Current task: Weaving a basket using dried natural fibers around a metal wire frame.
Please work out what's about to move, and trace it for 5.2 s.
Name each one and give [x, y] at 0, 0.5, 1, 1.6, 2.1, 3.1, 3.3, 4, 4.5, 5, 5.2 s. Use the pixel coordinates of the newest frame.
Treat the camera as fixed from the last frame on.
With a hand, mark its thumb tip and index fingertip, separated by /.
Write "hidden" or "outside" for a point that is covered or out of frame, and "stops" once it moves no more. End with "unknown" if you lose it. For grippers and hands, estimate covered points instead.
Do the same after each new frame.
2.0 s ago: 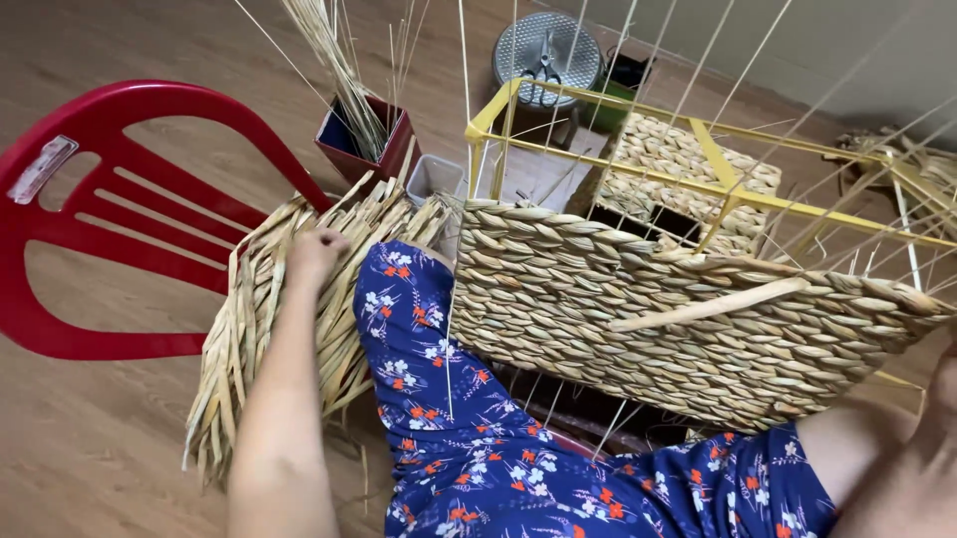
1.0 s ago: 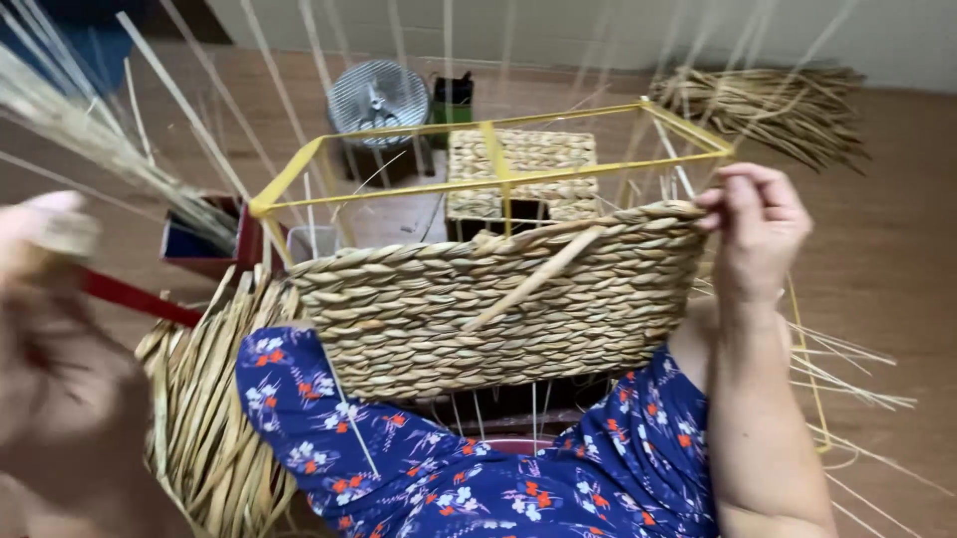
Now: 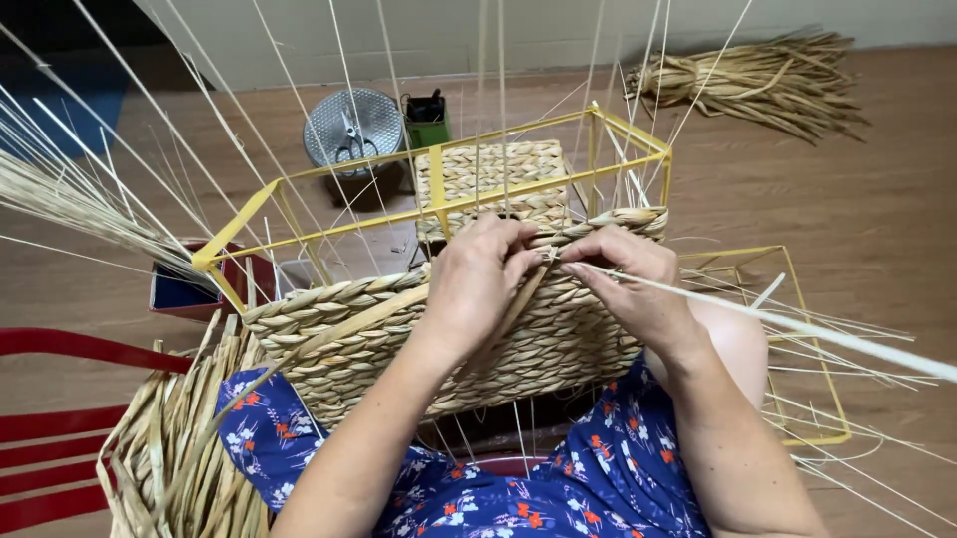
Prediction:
short dried fiber strand: [516, 306] [508, 309] [496, 260] [527, 180] [451, 247] hidden hidden hidden hidden [427, 274] [447, 222]
long dried fiber strand: [336, 332] [351, 340] [422, 309] [501, 274] [491, 279] [242, 300] [337, 174] [159, 292] [208, 339] [211, 384] [257, 432]
left hand: [537, 255]/[532, 237] [527, 262]/[522, 240] [476, 281]/[481, 255] [510, 237]/[510, 222] [482, 273]/[468, 223] [449, 265]/[442, 253] [470, 257]/[459, 252] [474, 283]/[463, 245] [473, 313]/[457, 254] [426, 296]/[412, 268] [454, 303]/[439, 296]
right hand: [568, 265]/[571, 251] [533, 227]/[537, 215] [532, 246]/[526, 225] [535, 227]/[528, 214] [514, 233]/[502, 222] [479, 249]/[477, 233] [490, 237]/[489, 221] [488, 238]/[479, 224] [487, 229]/[491, 217] [465, 267]/[456, 247] [477, 241]/[478, 230]

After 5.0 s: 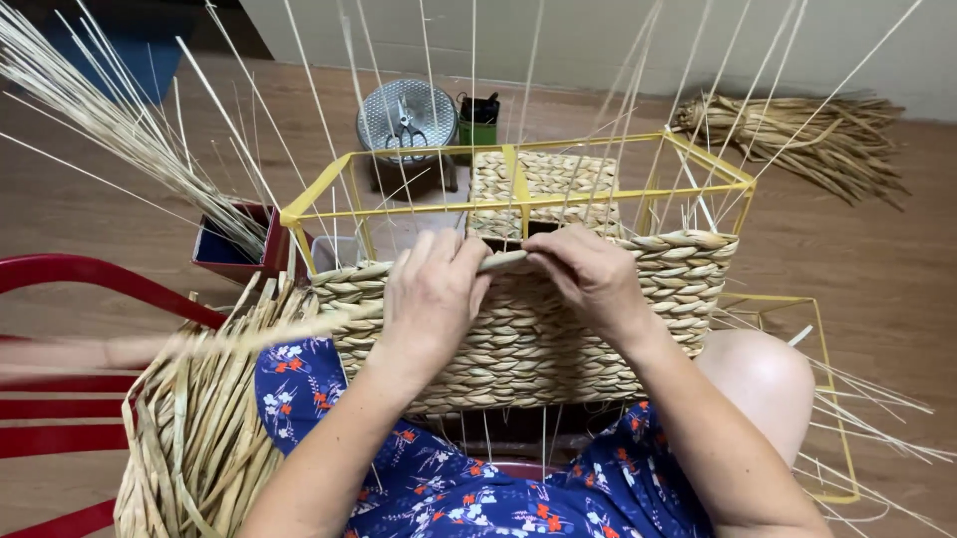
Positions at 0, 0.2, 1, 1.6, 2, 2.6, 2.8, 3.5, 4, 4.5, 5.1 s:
woven basket on yellow wire frame: [523, 311] [523, 311] [525, 308] [524, 307] [545, 305] [579, 297] [574, 300] [527, 316] [528, 314] [531, 308] [538, 309]
short dried fiber strand: [504, 260] [527, 213] [510, 242] [496, 265] [496, 265] [496, 265] [496, 265] [496, 265] [496, 265] hidden hidden
long dried fiber strand: [269, 335] [302, 390] [360, 395] [440, 358] [440, 358] [440, 358] [440, 358] [440, 358] [440, 358] [526, 294] [527, 291]
long dried fiber strand: hidden hidden hidden hidden hidden hidden [233, 330] [322, 343] [344, 370] [363, 336] [368, 351]
left hand: [492, 282]/[486, 253] [518, 293]/[503, 285] [522, 228]/[523, 222] [462, 283]/[471, 272] [158, 323]/[157, 315] [252, 354]/[242, 352] [242, 334]/[244, 333] [461, 357]/[470, 321] [538, 322]/[538, 287] [523, 254]/[517, 243] [533, 243]/[522, 241]
right hand: [533, 261]/[530, 239] [545, 238]/[549, 228] [540, 255]/[532, 238] [616, 236]/[605, 222] [774, 216]/[772, 217] [787, 252]/[795, 252] [795, 242]/[787, 235] [545, 352]/[551, 335] [550, 297]/[540, 267] [553, 240]/[556, 221] [559, 240]/[562, 221]

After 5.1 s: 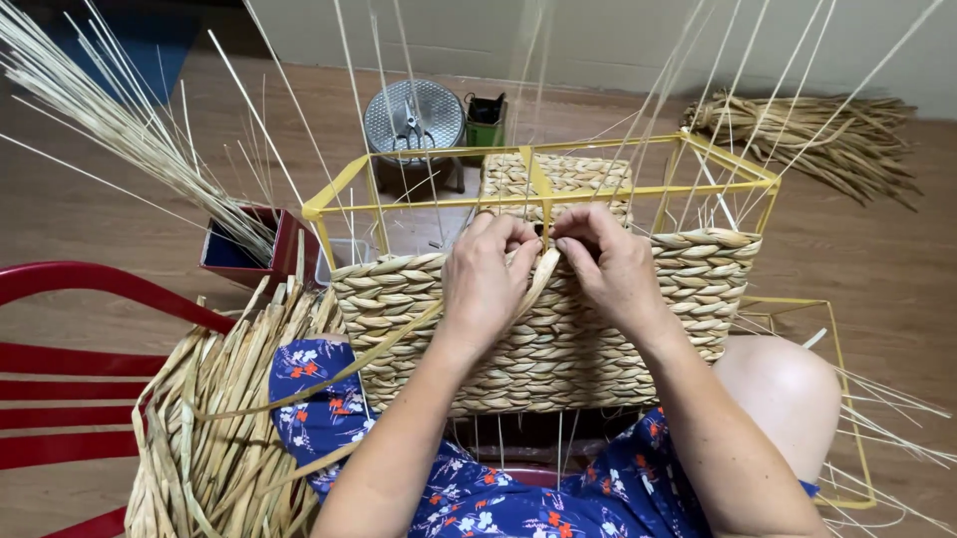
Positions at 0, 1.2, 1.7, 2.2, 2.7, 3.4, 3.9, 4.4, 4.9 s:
long dried fiber strand: [531, 291] [242, 269] [557, 106] [334, 251] [304, 281] [339, 276] [329, 303] [328, 329] [458, 264]
long dried fiber strand: [374, 353] [472, 287] [307, 397] [475, 302] [314, 338] [350, 209] [231, 145] [330, 327] [289, 320]
left hand: [537, 243]/[527, 241] [468, 252]/[460, 228] [528, 218]/[526, 218] [469, 258]/[472, 242] [488, 266]/[486, 253] [510, 238]/[522, 223] [381, 216]/[416, 161] [443, 249]/[431, 244] [447, 285]/[437, 262]
right hand: [563, 240]/[566, 221] [526, 263]/[525, 238] [553, 234]/[547, 218] [537, 240]/[531, 228] [517, 262]/[518, 235] [522, 233]/[521, 218] [511, 223]/[509, 210] [509, 227]/[511, 219] [493, 256]/[485, 236]

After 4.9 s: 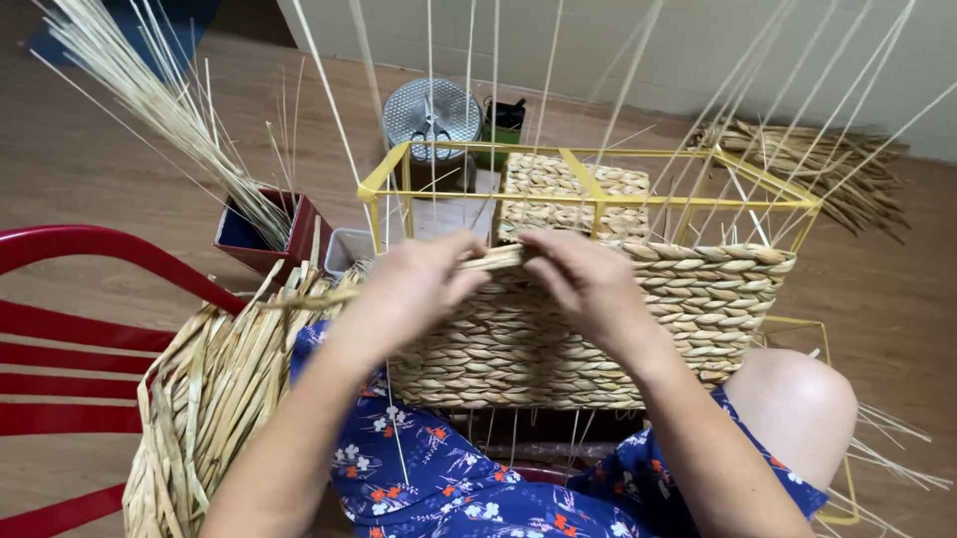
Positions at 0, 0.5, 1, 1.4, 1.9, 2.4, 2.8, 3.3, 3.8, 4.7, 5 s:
long dried fiber strand: [486, 262] [395, 220] [278, 154] [280, 171] [472, 268] [463, 258] [356, 243] [257, 147] [447, 278] [460, 266] [440, 246]
long dried fiber strand: [329, 299] [349, 191] [355, 165] [357, 257] [335, 269] [294, 274] [342, 147] [324, 188] [328, 201] [336, 273] [262, 286]
left hand: [487, 279]/[477, 255] [508, 256]/[502, 252] [528, 224]/[523, 206] [466, 191]/[507, 212] [462, 248]/[454, 233] [441, 273]/[447, 246] [478, 250]/[474, 240] [453, 220]/[463, 179] [413, 264]/[397, 251] [453, 340]/[430, 246] [417, 255]/[418, 240]
right hand: [538, 254]/[532, 234] [534, 234]/[539, 223] [547, 227]/[541, 222] [538, 227]/[533, 219] [528, 232]/[528, 221] [508, 256]/[508, 229] [504, 237]/[504, 221] [504, 233]/[497, 219] [496, 238]/[498, 226] [516, 204]/[519, 206] [468, 262]/[467, 221]

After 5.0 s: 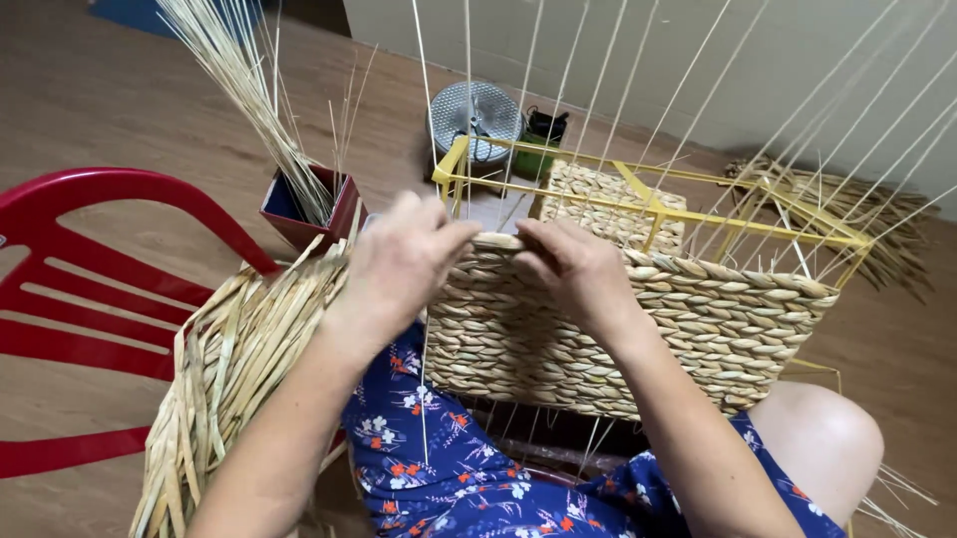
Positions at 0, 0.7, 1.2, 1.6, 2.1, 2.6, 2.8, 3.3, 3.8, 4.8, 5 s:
long dried fiber strand: [493, 242] [362, 112] [503, 255] [472, 250] [473, 253] [474, 255] [458, 268] [406, 302] stops
long dried fiber strand: [329, 257] [383, 292] [364, 309] [406, 248] [454, 181] [229, 128] [251, 237] [397, 248] stops
long dried fiber strand: hidden hidden hidden hidden hidden hidden hidden hidden [260, 308] [272, 220] [368, 236]
left hand: [470, 248]/[473, 234] [525, 230]/[532, 226] [500, 275]/[503, 232] [458, 259]/[455, 249] [511, 228]/[515, 217] [470, 236]/[434, 162] [446, 253]/[426, 238] [337, 241]/[329, 215] [285, 313]/[283, 314] [255, 231]/[253, 212] [357, 250]/[368, 223]
right hand: [517, 261]/[522, 221] [540, 224]/[541, 214] [529, 223]/[534, 215] [500, 260]/[503, 224] [519, 231]/[521, 217] [495, 233]/[495, 221] [491, 242]/[492, 224] [574, 250]/[565, 238] [633, 311]/[628, 302] [622, 310]/[611, 299] [562, 280]/[556, 254]

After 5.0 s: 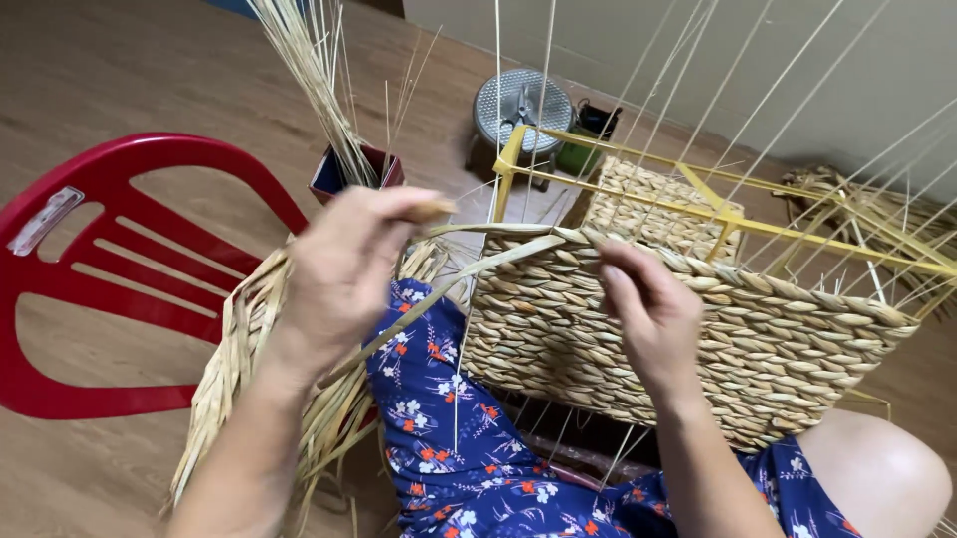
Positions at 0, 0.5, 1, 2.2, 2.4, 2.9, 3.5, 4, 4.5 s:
long dried fiber strand: [449, 281] [533, 259] [539, 257] hidden hidden hidden hidden hidden hidden
long dried fiber strand: [471, 229] [427, 223] [424, 213] hidden hidden [409, 202] [377, 181] [379, 188] [494, 74]
long dried fiber strand: [426, 209] [546, 239] [544, 245] [538, 89] [539, 333] [516, 233] [484, 197] [258, 124] [490, 182]
left hand: [414, 222]/[428, 196] [546, 238]/[543, 227] [546, 238]/[539, 226] [526, 210]/[529, 197] [525, 232]/[536, 208] [497, 260]/[509, 218] [500, 251]/[492, 232] [380, 217]/[339, 171] [497, 207]/[488, 198]
right hand: [609, 272]/[604, 245] [579, 247]/[586, 240] [570, 254]/[574, 244] [547, 211]/[550, 200] [535, 214]/[535, 199] [543, 203]/[542, 190] [510, 212]/[518, 198] [516, 209]/[520, 195] [523, 205]/[527, 191]

